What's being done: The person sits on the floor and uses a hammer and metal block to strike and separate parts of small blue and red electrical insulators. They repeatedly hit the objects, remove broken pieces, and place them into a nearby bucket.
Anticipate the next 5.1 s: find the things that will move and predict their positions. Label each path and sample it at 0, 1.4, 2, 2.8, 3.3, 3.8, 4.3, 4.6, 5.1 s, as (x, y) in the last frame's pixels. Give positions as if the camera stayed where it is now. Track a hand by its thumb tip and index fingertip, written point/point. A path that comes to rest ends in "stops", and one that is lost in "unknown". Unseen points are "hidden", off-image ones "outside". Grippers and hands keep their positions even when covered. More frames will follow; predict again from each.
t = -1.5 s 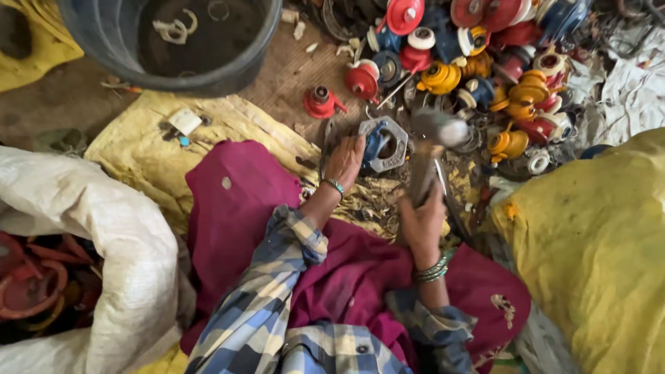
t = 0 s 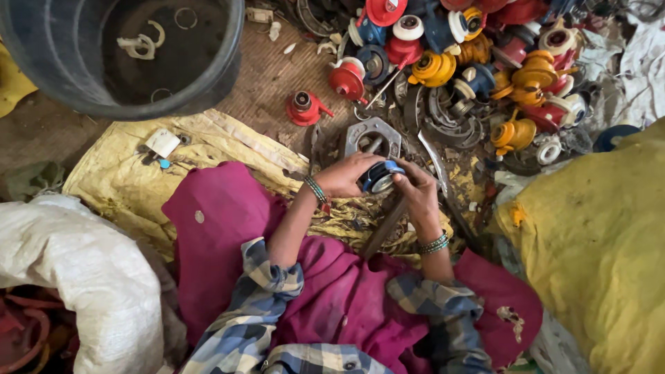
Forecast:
blue regulator body: (378, 177) (379, 173) (394, 208) (395, 220) (366, 203) (358, 163) (375, 183) stops
blue regulator cover: hidden hidden (415, 185) (416, 194) (428, 174) (410, 172) (419, 174) stops
white plastic disc: (382, 183) (378, 168) (399, 201) (400, 211) (370, 197) (357, 156) (376, 179) (376, 179) (385, 187)
left hand: (374, 189)/(387, 159) (377, 155)/(387, 158) (402, 202)/(407, 203) (400, 213)/(407, 217) (374, 198)/(373, 188) (354, 150)/(359, 149) (376, 160)/(375, 172) (371, 149)/(367, 178) (375, 183)/(385, 160)
right hand: (393, 176)/(394, 159) (420, 167)/(401, 162) (438, 172)/(426, 178) (438, 176)/(428, 181) (461, 166)/(446, 170) (427, 167)/(423, 164) (388, 172)/(387, 169) (389, 177)/(389, 171) (391, 187)/(395, 180)

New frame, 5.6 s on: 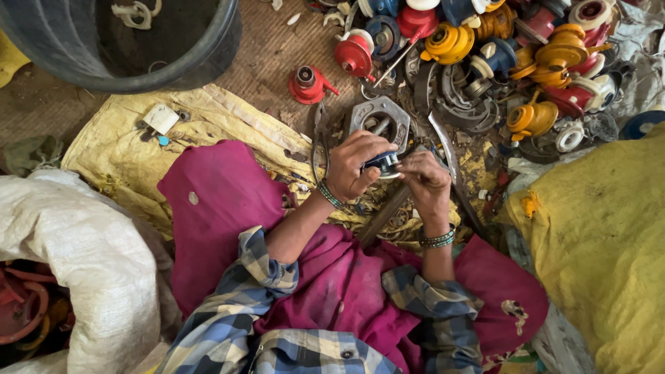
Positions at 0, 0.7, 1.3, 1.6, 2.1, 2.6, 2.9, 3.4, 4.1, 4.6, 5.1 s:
blue regulator body: (381, 163) (375, 164) (366, 144) (366, 140) (366, 133) (377, 128) (379, 122) (393, 139) (391, 152) (380, 151) (352, 127)
white plastic disc: (390, 173) (384, 162) (381, 171) (388, 164) (396, 175) outside hidden hidden hidden hidden hidden
left hand: (377, 172)/(391, 146) (374, 137)/(386, 147) (340, 112)/(364, 124) (354, 114)/(360, 115) (355, 113)/(362, 119) (373, 107)/(371, 114) (366, 103)/(380, 106) (379, 122)/(391, 114) (392, 174)/(391, 134) (389, 173)/(388, 123) (360, 134)/(349, 110)
right hand: (397, 173)/(399, 167) (398, 166)/(399, 163) (392, 166)/(390, 167) (400, 163)/(396, 161) (405, 172)/(404, 161) outside (372, 82)/(380, 43) (400, 165)/(413, 143) (414, 162)/(407, 160) (401, 164)/(397, 160) (433, 176)/(443, 174)

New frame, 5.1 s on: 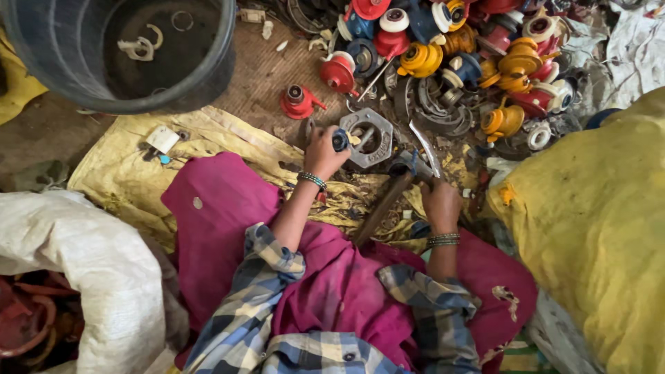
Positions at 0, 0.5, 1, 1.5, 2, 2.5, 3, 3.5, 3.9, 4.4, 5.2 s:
blue regulator body: (341, 140) (339, 140) (332, 147) (323, 155) stops
blue regulator cover: (412, 164) (405, 164) (408, 156) (386, 154) (393, 166) (388, 174) (378, 164) (390, 166) (401, 174) (395, 172) (378, 177)
left hand: (349, 147)/(337, 126) (353, 150)/(332, 119) (348, 151)/(332, 114) (383, 157)/(386, 143) (392, 167)/(394, 157) (394, 168)/(396, 160) (379, 148)/(386, 144) (390, 162)/(400, 151) (399, 181)/(412, 168) (403, 178)/(402, 167) (392, 158)/(401, 158)
right hand: (420, 183)/(430, 181) (419, 165)/(420, 163) (412, 167)/(409, 165) (408, 165)/(397, 169) (401, 172)/(403, 175) (395, 171)/(399, 179) (383, 176)/(387, 185) (410, 174)/(400, 178) (393, 184)/(390, 185) (395, 179)/(390, 185) (385, 185)/(395, 197)

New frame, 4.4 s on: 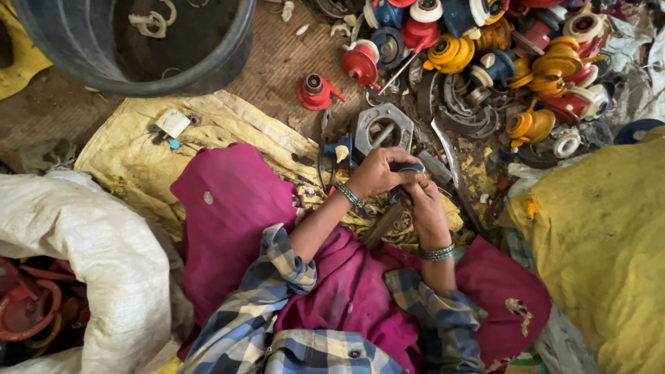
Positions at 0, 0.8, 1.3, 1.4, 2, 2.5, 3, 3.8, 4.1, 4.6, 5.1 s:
blue regulator cover: (410, 170) (393, 175) (400, 167) (406, 171) (417, 170) (410, 156) (362, 104) (256, 20) outside (6, 347) (6, 347)
black rubber diaphragm: hidden hidden hidden hidden hidden (398, 171) (412, 181) (432, 150) (419, 137) (392, 159) (330, 122)
left hand: (418, 179)/(418, 167) (409, 157)/(418, 157) (408, 168)/(420, 164) (410, 172)/(422, 164) (414, 172)/(423, 163) (402, 151)/(410, 142) (361, 100)/(371, 89) (284, 24)/outside (33, 152)/outside (358, 152)/(354, 118) (350, 141)/(352, 133)
right hand: (409, 178)/(403, 183) (400, 185)/(409, 198) (407, 180)/(410, 182) (407, 183)/(410, 183) (401, 181)/(396, 187) (389, 180)/(388, 187) (420, 184)/(421, 179) (429, 149)/(436, 147) (429, 134)/(435, 131) (408, 169)/(409, 162) (408, 171)/(406, 165)

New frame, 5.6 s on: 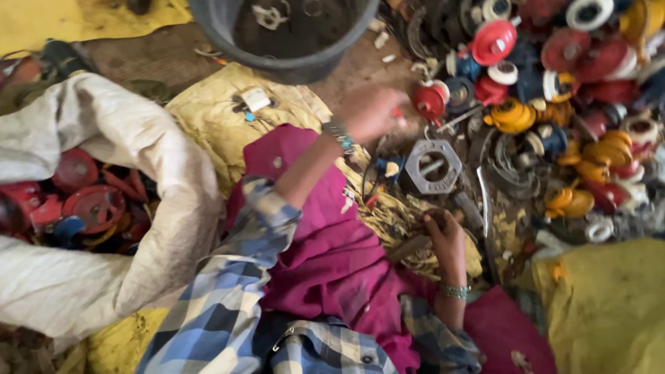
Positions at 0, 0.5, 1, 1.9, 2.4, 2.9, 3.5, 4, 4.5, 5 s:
wooden-handled hammer: (418, 243) (418, 243) (418, 243) (418, 243) (418, 243) (424, 234) (441, 235) (502, 216) (566, 169) (566, 169)
blue regulator body: (389, 168) (389, 168) (424, 193) (428, 198) (407, 167) (397, 161) stops
black rubber diaphragm: (334, 86) (280, 25) stops
left hand: (400, 122)/(395, 109) (388, 178)/(389, 161) (417, 183)/(428, 179) (418, 207)/(432, 177) (407, 185)/(412, 161) (396, 179)/(395, 149) (393, 177)/(395, 146) (390, 181)/(390, 148) (397, 182)/(393, 149) (404, 180)/(397, 150)
right hand: (428, 217)/(427, 214) (421, 219)/(425, 214) (412, 217)/(446, 192) (411, 212)/(435, 194) (414, 214)/(443, 195) (411, 231)/(419, 245) (428, 233)/(422, 232) (518, 218)/(509, 211) (481, 240)/(489, 236) (476, 252)/(485, 255)

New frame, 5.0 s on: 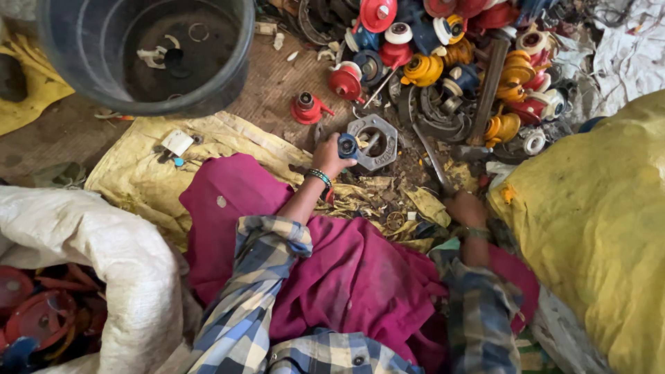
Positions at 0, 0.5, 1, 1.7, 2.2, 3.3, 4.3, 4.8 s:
curved metal blade: (434, 162) (419, 129) (356, 128) (362, 131) (363, 133) (360, 143) hidden hidden
left hand: (358, 161)/(341, 135) (356, 168)/(338, 142) (356, 170)/(338, 147) (357, 171)/(339, 146) (355, 167)/(340, 144) (345, 140)/(344, 142) stops
right hand: (447, 199)/(456, 199) (419, 187)/(424, 189) (374, 187)/(384, 188) (374, 183)/(383, 185) (379, 185)/(385, 182) (370, 190)/(378, 191) (379, 186)/(384, 184) (388, 183)/(389, 184)

